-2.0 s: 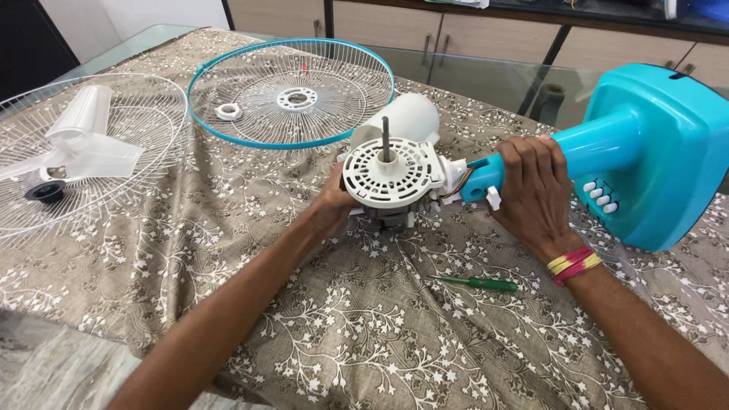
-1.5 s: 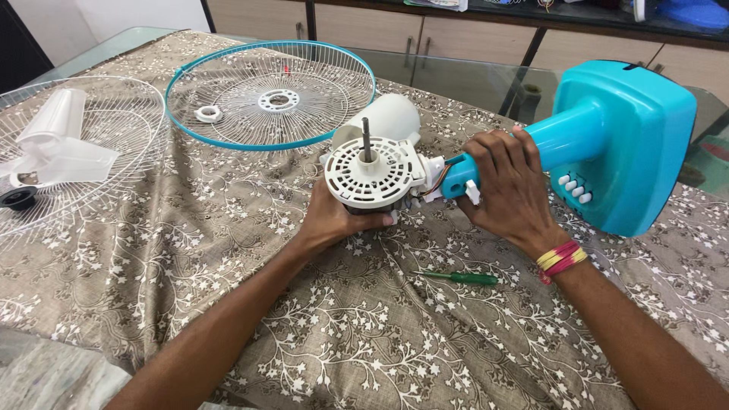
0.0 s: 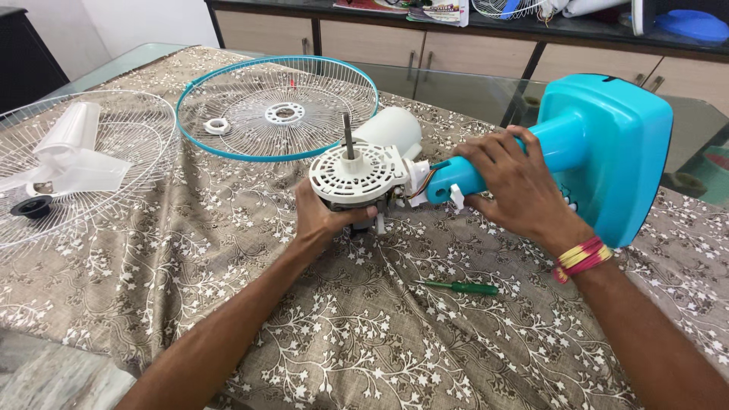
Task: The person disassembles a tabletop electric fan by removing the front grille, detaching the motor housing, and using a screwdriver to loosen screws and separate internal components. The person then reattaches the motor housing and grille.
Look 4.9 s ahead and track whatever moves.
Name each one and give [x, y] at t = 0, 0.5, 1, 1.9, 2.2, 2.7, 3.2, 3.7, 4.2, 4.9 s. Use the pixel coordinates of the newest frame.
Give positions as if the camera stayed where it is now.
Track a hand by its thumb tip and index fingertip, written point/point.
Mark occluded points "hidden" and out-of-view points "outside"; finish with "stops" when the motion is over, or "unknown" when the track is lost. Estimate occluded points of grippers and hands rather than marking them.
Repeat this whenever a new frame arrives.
turquoise table fan body with motor: [544, 148] [555, 151] [553, 148] [555, 155] [550, 152] [537, 153] [549, 142] [588, 127] [612, 123] [614, 123]
white plastic motor housing cover: [390, 130] [390, 130] [390, 130] [390, 130] [390, 130] [390, 130] [381, 147] [374, 159] [399, 166] [414, 178]
left hand: [373, 208]/[352, 170] [370, 212]/[355, 178] [377, 215]/[353, 167] [379, 228]/[369, 184] [371, 227]/[359, 173] [353, 213]/[354, 183] [392, 175]/[381, 140] [381, 133]/[360, 123] [362, 182]/[403, 127] [391, 113]/[394, 128]
right hand: [468, 202]/[459, 152] [463, 199]/[461, 152] [471, 198]/[460, 153] [469, 206]/[460, 161] [468, 205]/[456, 154] [444, 237]/[422, 157] [422, 211]/[430, 122] [448, 149]/[492, 70] [472, 129]/[519, 52] [476, 128]/[519, 48]

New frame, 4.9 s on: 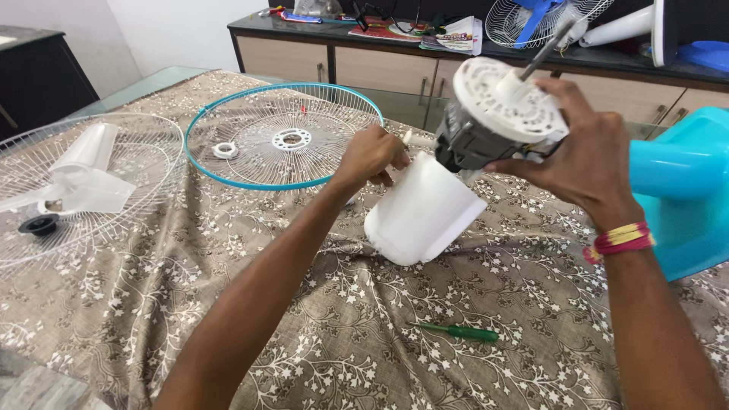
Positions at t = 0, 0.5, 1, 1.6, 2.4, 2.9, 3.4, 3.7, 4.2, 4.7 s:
turquoise table fan body with motor: [644, 169] [630, 169] [632, 169] [599, 164] [572, 175] [572, 179] [575, 175] [554, 181] [564, 170] [568, 169]
white plastic motor housing cover: [421, 211] [439, 216] [396, 200] [423, 203] [423, 223] [419, 228] [421, 227] [415, 215] stops
left hand: [398, 144]/[401, 158] [424, 260]/[409, 190] [376, 245]/[377, 169] [414, 250]/[393, 159] [424, 263]/[399, 187] [414, 259]/[388, 189] [416, 259]/[391, 190] [406, 250]/[387, 186] stops
right hand: [487, 166]/[534, 84] [479, 176]/[524, 93] [480, 182]/[523, 95] [479, 209]/[490, 128] [458, 213]/[464, 155] [448, 221]/[444, 149] [461, 215]/[444, 150] [500, 188]/[488, 151] [459, 181]/[477, 158] [484, 217]/[483, 176]

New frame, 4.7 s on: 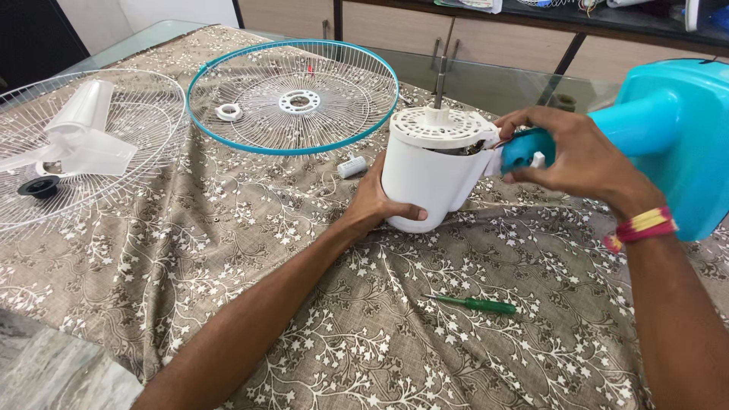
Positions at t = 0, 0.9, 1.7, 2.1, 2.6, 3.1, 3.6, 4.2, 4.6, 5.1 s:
turquoise table fan body with motor: [606, 130] [637, 138] [648, 134] [657, 131] [652, 135] [631, 151] [629, 149] [649, 143] [663, 138] [654, 149]
white plastic motor housing cover: [431, 180] [406, 156] [407, 158] [409, 149] [409, 144] [405, 150] [411, 148] [446, 121] [434, 95] [417, 124]
left hand: [419, 214]/[399, 148] [381, 166]/[382, 154] [385, 177]/[381, 139] [386, 168]/[376, 128] [381, 159]/[378, 133] [373, 153]/[375, 157] [380, 158]/[382, 141] [424, 193]/[391, 98] [377, 148]/[384, 113] [408, 162]/[369, 142]
right hand: [506, 183]/[509, 137] [488, 180]/[503, 119] [497, 151]/[518, 102] [500, 144]/[524, 90] [495, 159]/[520, 103] [489, 171]/[504, 121] [490, 179]/[503, 119] [522, 167]/[538, 107] [520, 148]/[565, 96] [496, 167]/[524, 108]

